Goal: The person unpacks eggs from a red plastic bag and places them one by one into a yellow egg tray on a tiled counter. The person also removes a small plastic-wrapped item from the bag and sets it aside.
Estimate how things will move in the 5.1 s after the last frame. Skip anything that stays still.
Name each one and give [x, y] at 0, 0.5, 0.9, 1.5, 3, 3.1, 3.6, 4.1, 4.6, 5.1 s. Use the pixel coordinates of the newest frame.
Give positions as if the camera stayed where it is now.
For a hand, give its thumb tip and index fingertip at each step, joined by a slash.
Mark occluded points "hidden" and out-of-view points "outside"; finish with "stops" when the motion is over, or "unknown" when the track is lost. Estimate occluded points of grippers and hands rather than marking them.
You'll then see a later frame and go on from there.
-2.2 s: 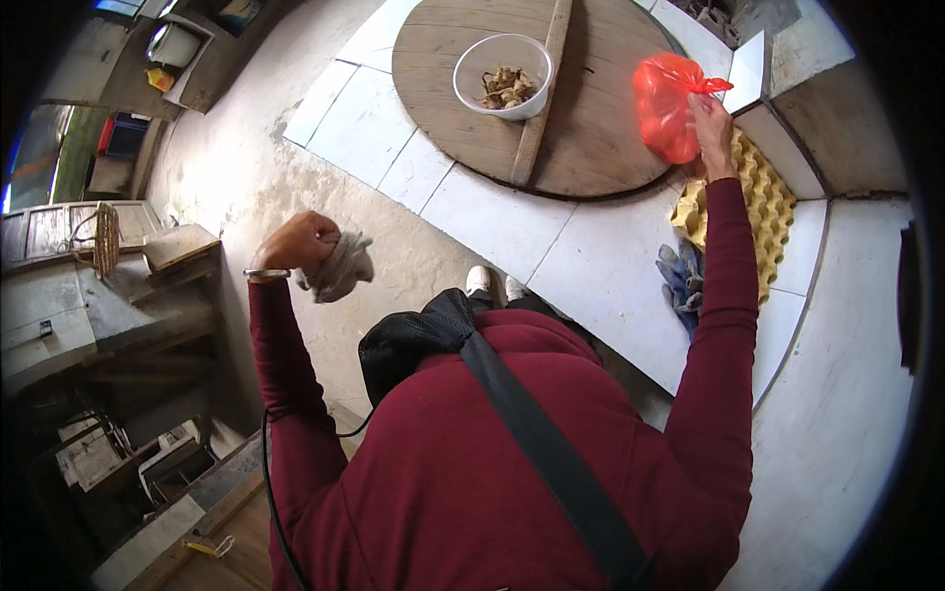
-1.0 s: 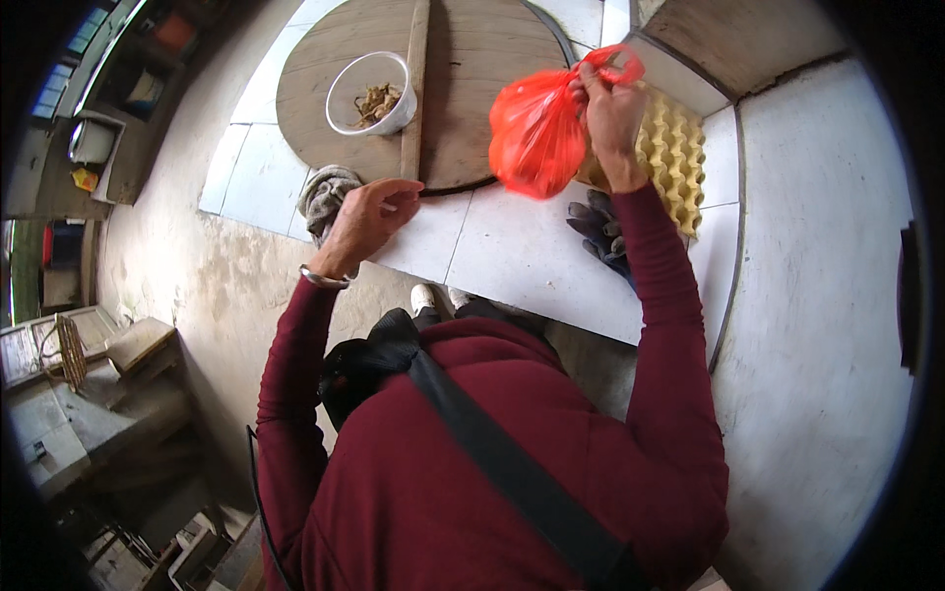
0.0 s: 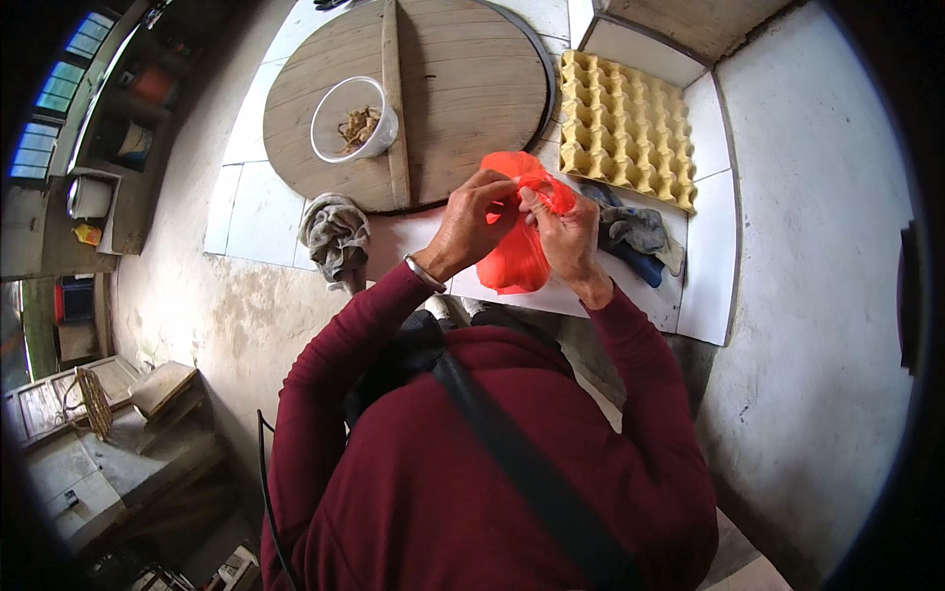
left hand: [515, 214]/[520, 191] [514, 217]/[512, 189] [519, 227]/[510, 205] [523, 219]/[508, 213] [506, 189]/[502, 199] [500, 176]/[504, 193] [464, 157]/[489, 181] [487, 202]/[485, 202] [496, 217]/[530, 202] [518, 213]/[522, 199]
right hand: [524, 190]/[523, 195] [535, 209]/[533, 185] [531, 199]/[533, 192] [560, 179]/[555, 179] [550, 199]/[550, 202] [540, 202]/[543, 211] [567, 198]/[553, 188] [587, 200]/[598, 192] [530, 230]/[536, 218] [530, 241]/[535, 223]

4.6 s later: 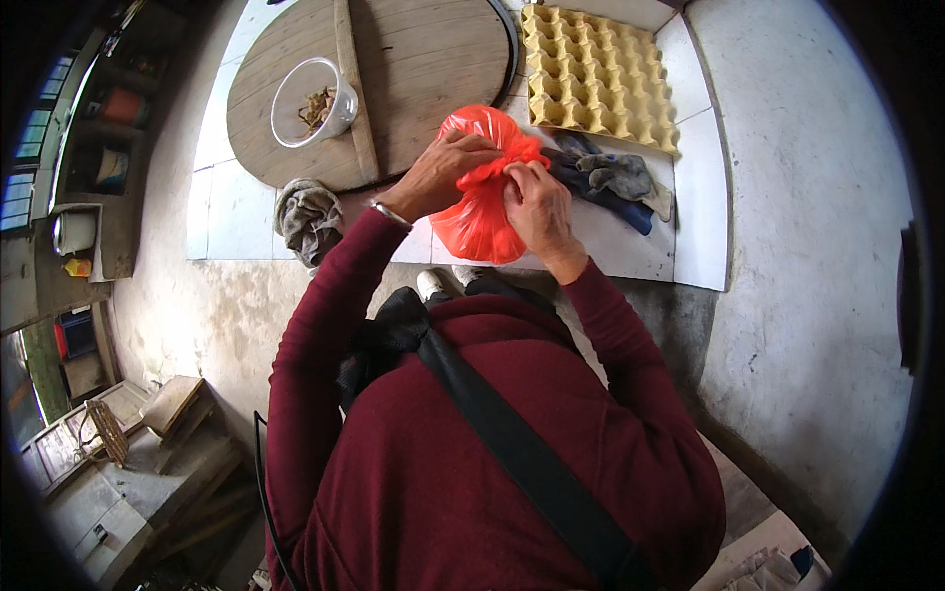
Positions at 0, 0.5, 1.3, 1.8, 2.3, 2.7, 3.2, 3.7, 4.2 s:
red plastic bag: [480, 192] [484, 188] [516, 187] [511, 190] [507, 188] [497, 177] [483, 188] stops
plastic-wrapped pastry: hidden hidden hidden hidden hidden [477, 160] [473, 167] [469, 173] [534, 147]
left hand: [469, 178]/[502, 158] [490, 171]/[494, 155] [473, 167]/[489, 149] [484, 176]/[470, 166] [456, 140]/[461, 132] [416, 123]/[427, 121] [420, 163]/[421, 172] [423, 147]/[429, 152] [408, 148]/[413, 144]
right hand: [506, 188]/[511, 174] [509, 199]/[511, 180] [576, 186]/[577, 179] [551, 186]/[558, 184] [547, 197]/[553, 186] [599, 207]/[577, 221] [506, 169]/[504, 149] [457, 187]/[485, 146] [552, 149]/[557, 112]

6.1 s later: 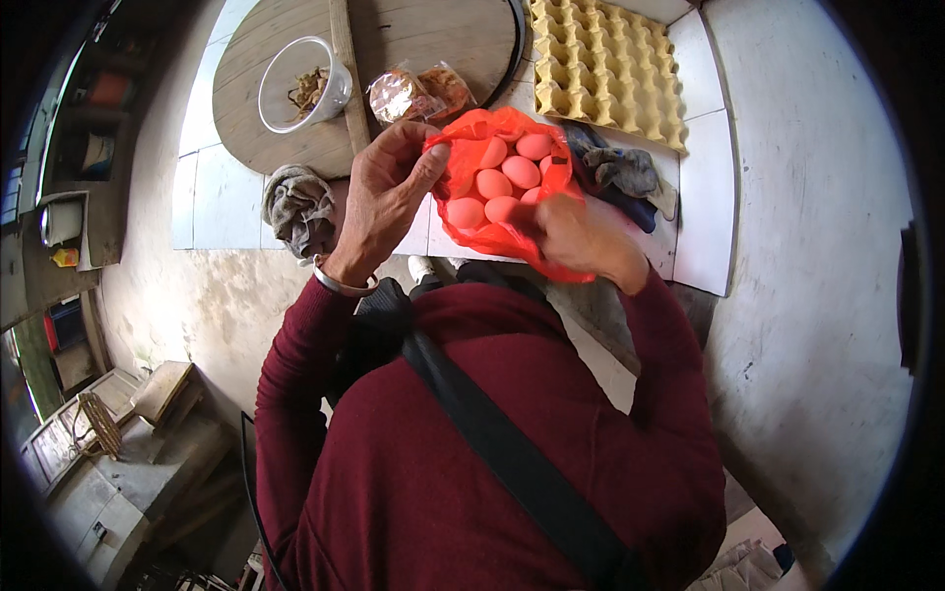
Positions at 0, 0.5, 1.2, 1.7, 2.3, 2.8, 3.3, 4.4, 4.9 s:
light brown egg: hidden hidden hidden [492, 181] [562, 131] [592, 48] [562, 34] stops
light brown egg: hidden hidden hidden hidden [585, 180] [602, 81] hidden hidden [592, 35]
right hand: [530, 236]/[531, 227] [487, 210]/[484, 194] [506, 189]/[506, 177] [496, 187]/[498, 180] [592, 122]/[538, 137] [585, 52]/[590, 50] [561, 35]/[565, 21] [588, 33]/[591, 17] [501, 171]/[495, 149]

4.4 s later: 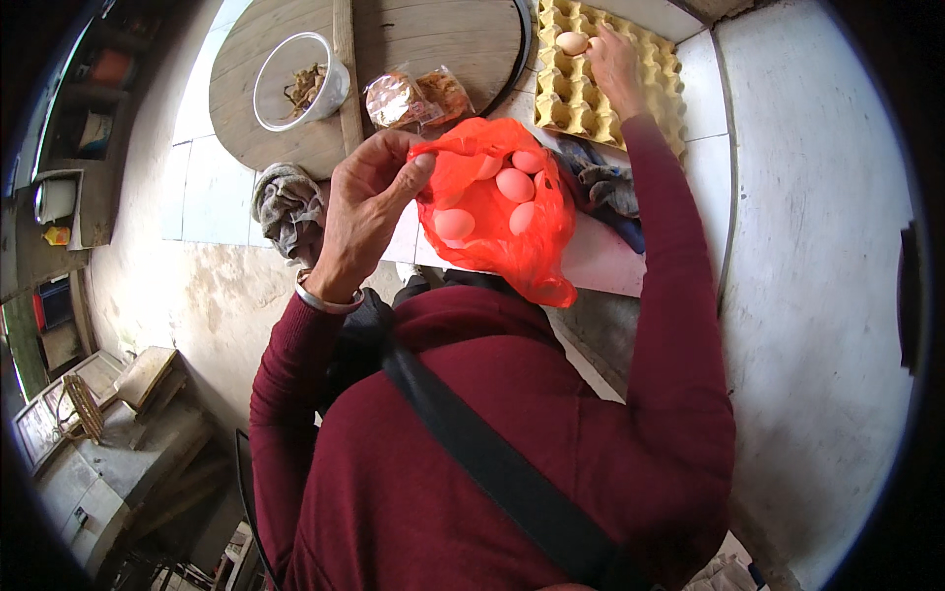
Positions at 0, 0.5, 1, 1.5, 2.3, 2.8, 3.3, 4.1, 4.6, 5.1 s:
light brown egg: hidden [601, 50] [601, 50] [601, 50] [601, 50] [601, 50] [601, 50] [611, 52] [579, 62] [573, 66]
pale beige egg: hidden hidden hidden [565, 144] [626, 82] [645, 79] [623, 54] stops
pale beige egg: hidden hidden hidden [587, 200] [633, 104] [629, 83] stops
left hand: [425, 158]/[430, 153] [436, 147]/[441, 148] [430, 149]/[434, 148] [422, 132]/[429, 130] [416, 129]/[424, 131] [421, 133]/[428, 132] [420, 133]/[426, 132] [427, 129]/[433, 128] [422, 132]/[429, 130] [417, 133]/[424, 131]
right hand: [597, 46]/[602, 30] [495, 184]/[491, 160] [480, 184]/[476, 158] [590, 143]/[555, 133] [619, 77]/[633, 74] [652, 60]/[661, 59] [619, 42]/[621, 42] [607, 67]/[613, 45] [575, 73]/[584, 47] [573, 76]/[578, 54]

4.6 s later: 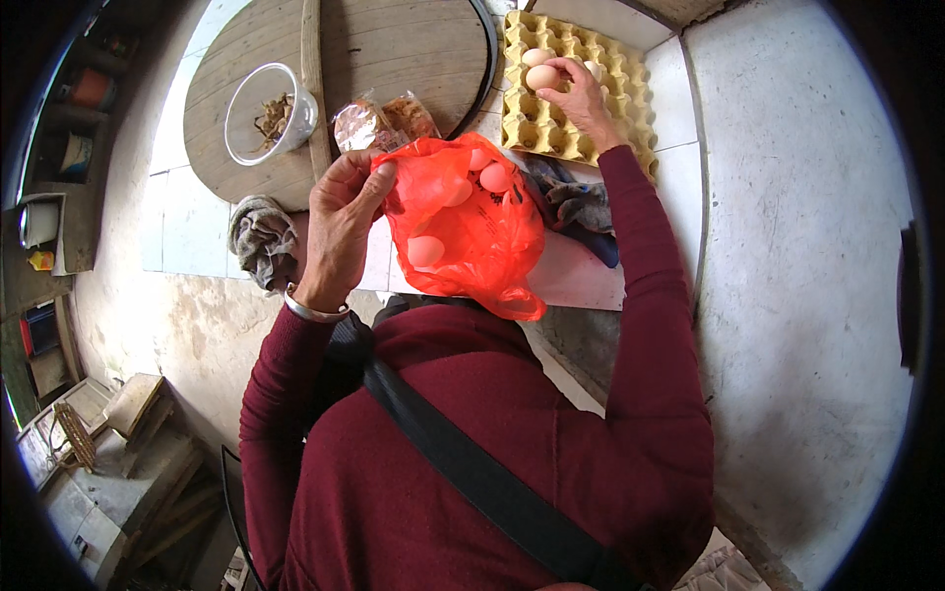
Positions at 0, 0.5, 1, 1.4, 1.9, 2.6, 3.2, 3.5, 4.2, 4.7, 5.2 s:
pale beige egg: hidden hidden hidden hidden hidden [450, 205] [549, 150] [589, 86] [575, 36] [555, 40] [566, 44]
pale beige egg: hidden hidden hidden hidden hidden hidden [526, 193] [567, 116] hidden hidden [594, 52]
left hand: [384, 168]/[391, 165] [379, 169]/[387, 166] [394, 162]/[402, 160] [392, 165]/[398, 164] [393, 158]/[398, 158] [409, 157]/[414, 155] [400, 145]/[406, 143] [392, 150]/[399, 148] [384, 163]/[391, 160] stops
right hand: [540, 90]/[548, 63] [538, 92]/[543, 69] [455, 220]/[443, 200] [454, 215]/[449, 185] [462, 214]/[452, 176] [459, 208]/[440, 185] [552, 156]/[524, 134] [583, 85]/[575, 78] [581, 40]/[581, 28] [563, 41]/[559, 36] [583, 45]/[596, 45]

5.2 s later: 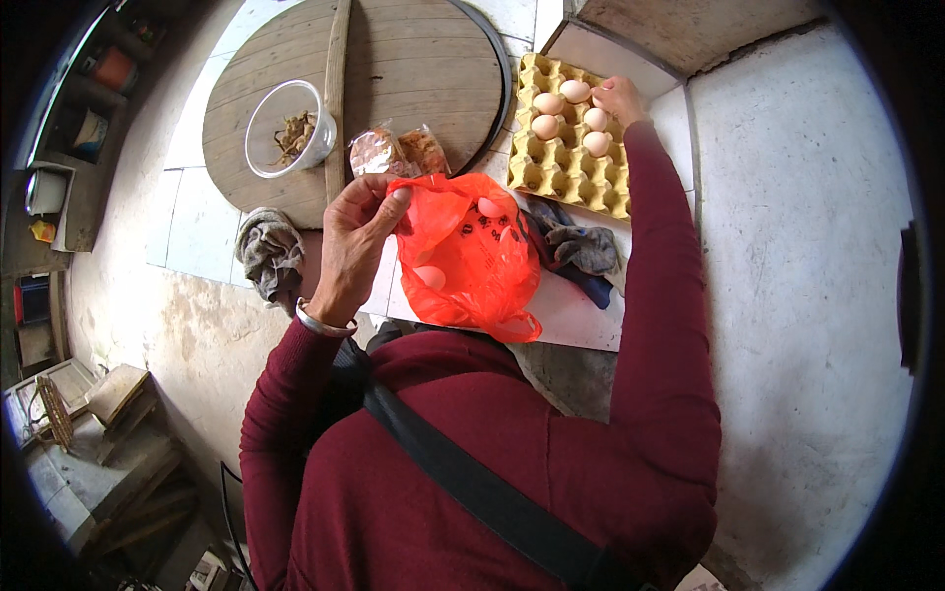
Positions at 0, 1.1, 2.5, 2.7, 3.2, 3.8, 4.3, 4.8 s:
white egg: hidden hidden [595, 197] [631, 140] [623, 108] stops
brown egg: hidden hidden [541, 189] [596, 151] hidden hidden hidden hidden
right hand: [590, 90]/[603, 90] [423, 273]/[406, 255] [611, 188]/[546, 175] [626, 140]/[610, 127] [607, 113]/[627, 99] [613, 104]/[616, 99] [633, 115]/[638, 98] [616, 114]/[621, 102]

